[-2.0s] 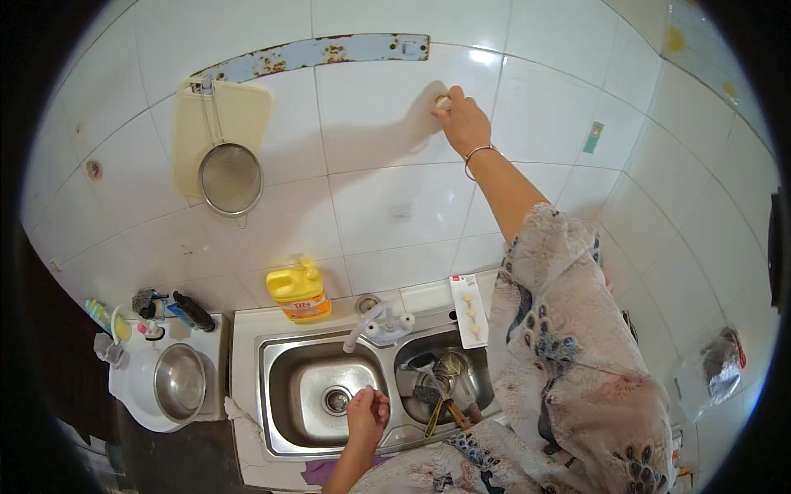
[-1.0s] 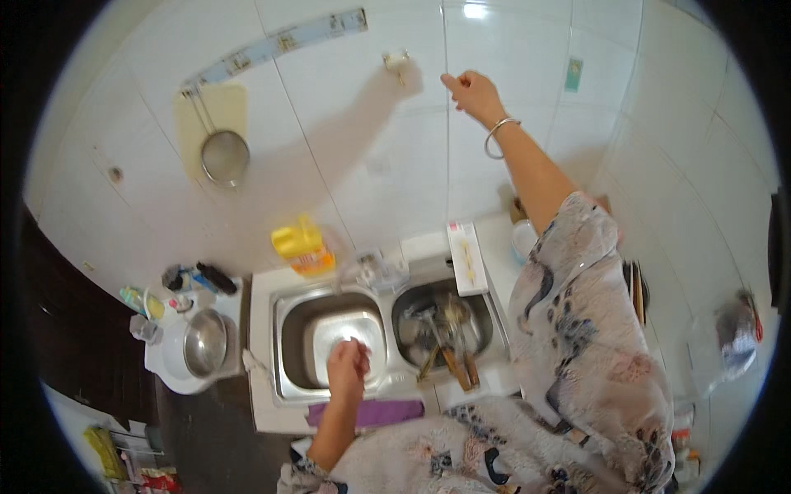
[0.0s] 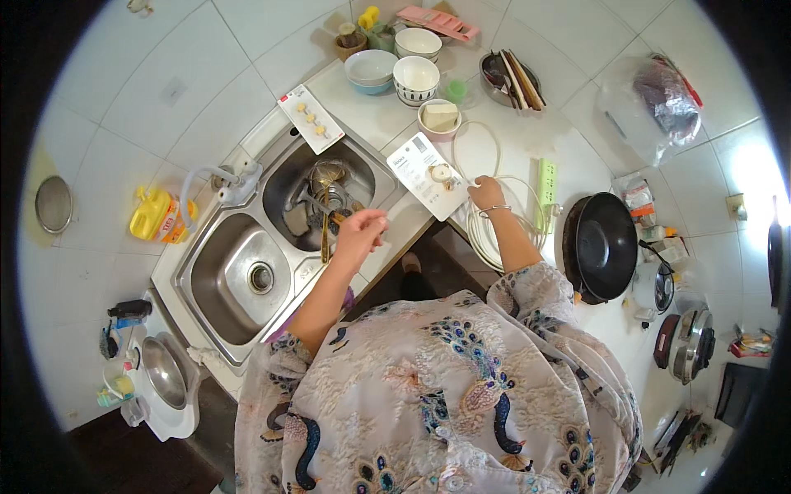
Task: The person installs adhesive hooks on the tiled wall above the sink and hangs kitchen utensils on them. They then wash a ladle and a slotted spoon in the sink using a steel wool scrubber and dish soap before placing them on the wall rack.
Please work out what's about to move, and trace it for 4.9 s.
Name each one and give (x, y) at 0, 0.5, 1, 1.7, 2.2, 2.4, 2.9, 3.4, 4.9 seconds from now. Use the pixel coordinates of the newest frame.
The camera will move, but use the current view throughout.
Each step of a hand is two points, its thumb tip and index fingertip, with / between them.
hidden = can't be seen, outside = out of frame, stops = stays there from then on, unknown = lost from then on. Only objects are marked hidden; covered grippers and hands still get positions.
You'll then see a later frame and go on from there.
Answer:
cream bear-shaped adhesive hook: (440, 174) (433, 171) (417, 166) (355, 170) (300, 249) (293, 265) (278, 267) (276, 243) (261, 283)
white printed packaging card: (429, 175) (419, 176) (411, 171) (426, 169) (430, 175) stops
left hand: (383, 219)/(385, 216) (423, 195)/(418, 188) (416, 180)/(401, 165) (333, 171)/(351, 156) (303, 246)/(306, 225) (297, 258)/(301, 238) (284, 257)/(286, 236) (279, 239)/(283, 222) (273, 279)/(261, 255)
right hand: (471, 186)/(476, 182) (461, 194)/(460, 196) (456, 191)/(455, 193) (439, 169)/(437, 165) (319, 253)/(330, 239) (312, 262)/(322, 252) (299, 264)/(308, 255) (300, 244)/(307, 235) (282, 271)/(293, 257)

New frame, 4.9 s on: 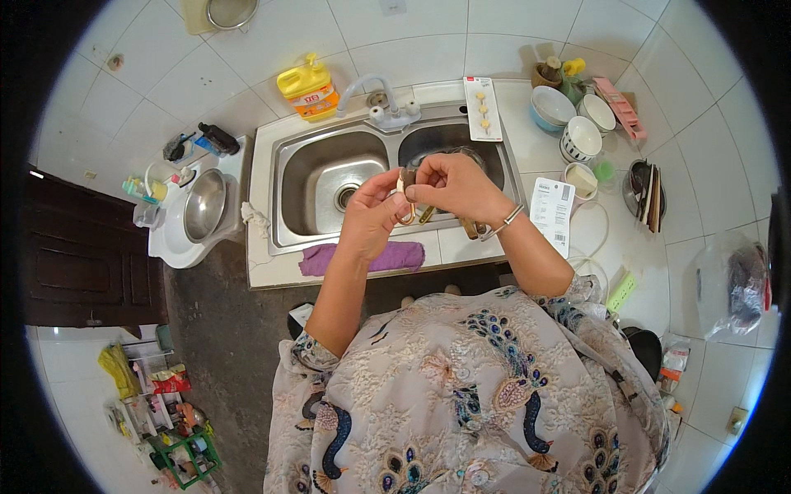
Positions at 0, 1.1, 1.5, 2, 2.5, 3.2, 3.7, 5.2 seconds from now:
cream bear-shaped adhesive hook: (402, 188) (407, 195) (406, 193) (403, 181) (408, 178) (412, 188) (410, 198) (385, 215)
left hand: (400, 195)/(401, 172) (406, 203)/(406, 181) (406, 203)/(405, 180) (405, 193)/(397, 167) (408, 192)/(403, 166) (408, 197)/(408, 178) (410, 207)/(409, 184) (369, 214)/(385, 201)
right hand: (414, 194)/(427, 192) (419, 205)/(429, 200) (419, 203)/(427, 200) (417, 187)/(418, 185) (421, 186)/(426, 186) (419, 198)/(425, 199) (421, 205)/(423, 206) (453, 242)/(456, 241)

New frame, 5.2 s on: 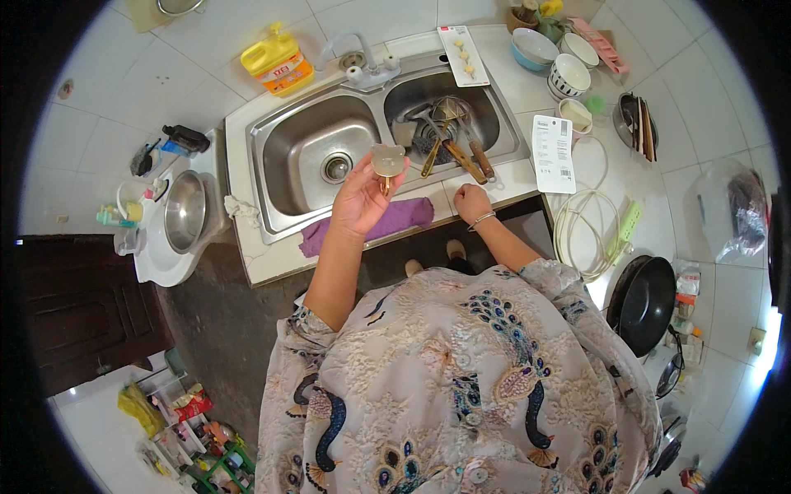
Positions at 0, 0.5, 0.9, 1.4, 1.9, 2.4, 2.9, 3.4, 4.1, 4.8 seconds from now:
cream bear-shaped adhesive hook: (388, 163) (384, 144) (368, 99) (368, 105) outside outside outside outside outside outside
left hand: (370, 164)/(385, 149) (370, 152)/(380, 134) (380, 117)/(358, 87) (380, 120)/(351, 90) (398, 19)/outside outside outside outside outside outside
right hand: (457, 196)/(459, 196) (466, 173)/(470, 170) (448, 116)/(451, 116) (395, 105)/(399, 100) outside outside outside outside outside outside

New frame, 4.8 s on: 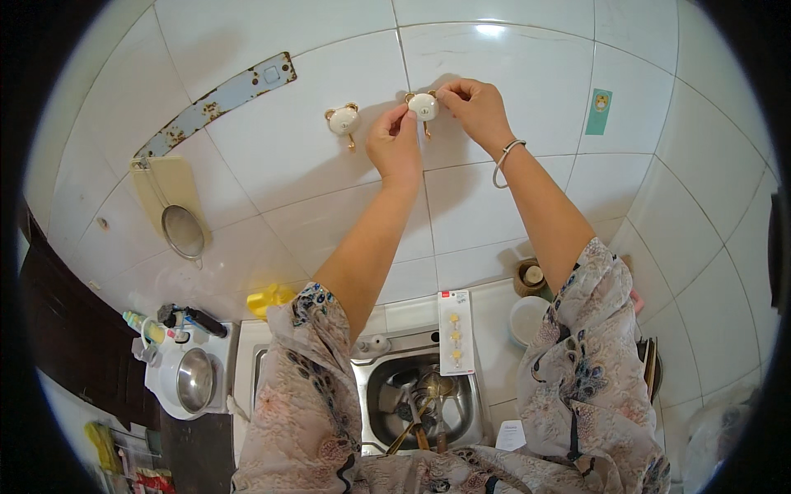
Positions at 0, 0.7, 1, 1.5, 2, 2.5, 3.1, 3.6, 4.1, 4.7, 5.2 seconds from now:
cream bear-shaped adhesive hook: (423, 107) (398, 111) stops
left hand: (410, 116)/(408, 111) (386, 117)/(384, 111) (388, 119)/(388, 113) (390, 120)/(384, 113) (387, 119)/(383, 113) (390, 122)/(389, 116) (388, 118)/(385, 113) (388, 119)/(385, 113) (388, 118)/(384, 114) (393, 120)/(388, 117) (387, 140)/(375, 125)
right hand: (442, 95)/(442, 100) (419, 97)/(418, 102) (419, 97)/(419, 102) (419, 97)/(419, 103) (417, 97)/(418, 103) (419, 96)/(423, 106) (418, 96)/(421, 103) (417, 97)/(420, 103) (418, 96)/(420, 102) (420, 95)/(428, 103) (424, 93)/(430, 107)

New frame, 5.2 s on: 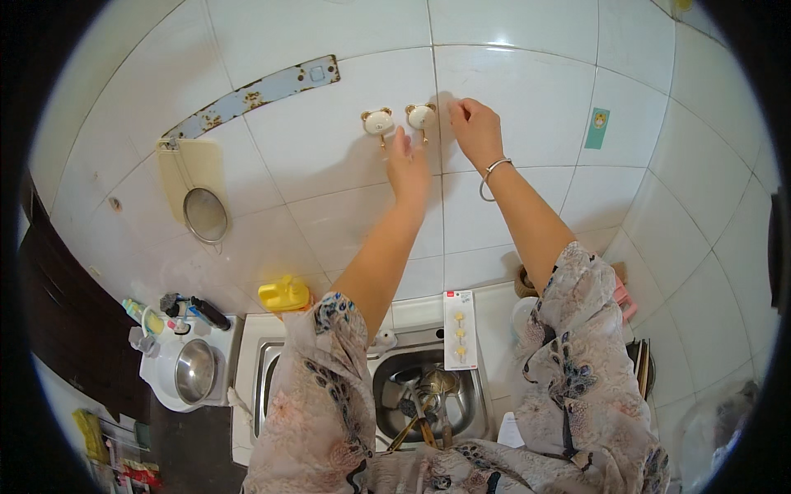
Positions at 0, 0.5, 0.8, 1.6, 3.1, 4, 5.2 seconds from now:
left hand: (414, 144)/(403, 130) (364, 349)/(367, 343) (375, 353)/(379, 348) (368, 396)/(371, 391) (369, 396)/(371, 392) (370, 372)/(371, 367) (397, 125)/(370, 131)
right hand: (450, 105)/(453, 118) (425, 121)/(442, 136) (428, 122)/(447, 130) (421, 121)/(442, 126) (426, 123)/(449, 124) (421, 122)/(445, 133) (416, 124)/(435, 136)

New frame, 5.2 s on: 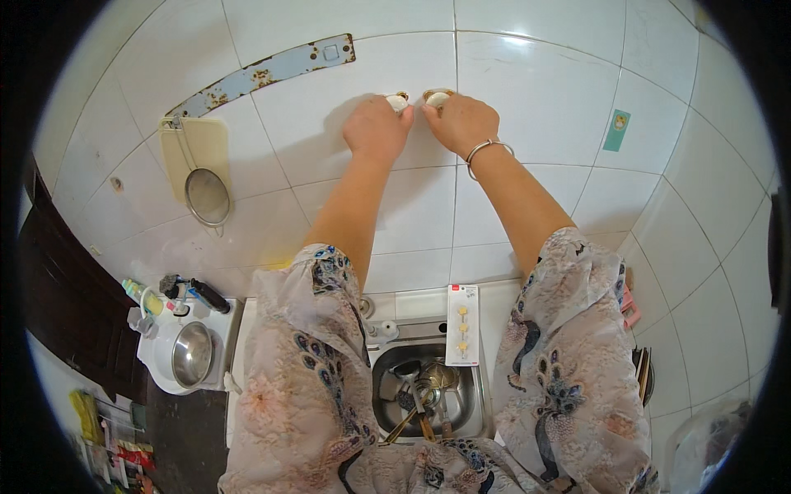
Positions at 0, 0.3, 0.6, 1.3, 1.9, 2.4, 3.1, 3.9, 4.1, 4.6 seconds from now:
left hand: (410, 109)/(380, 115) (410, 107)/(385, 118) (412, 109)/(382, 123) (416, 109)/(390, 127) (408, 127)/(379, 128) (396, 125)/(382, 121) (407, 125)/(392, 106) (413, 115)/(404, 103) (412, 115)/(399, 106) (408, 126)/(379, 121)
right hand: (430, 109)/(449, 123) (432, 108)/(450, 128) (430, 109)/(447, 127) (433, 114)/(451, 127) (431, 114)/(454, 121) (430, 114)/(456, 121) (439, 119)/(447, 104) (438, 114)/(441, 100) (438, 113)/(444, 104) (444, 121)/(468, 120)

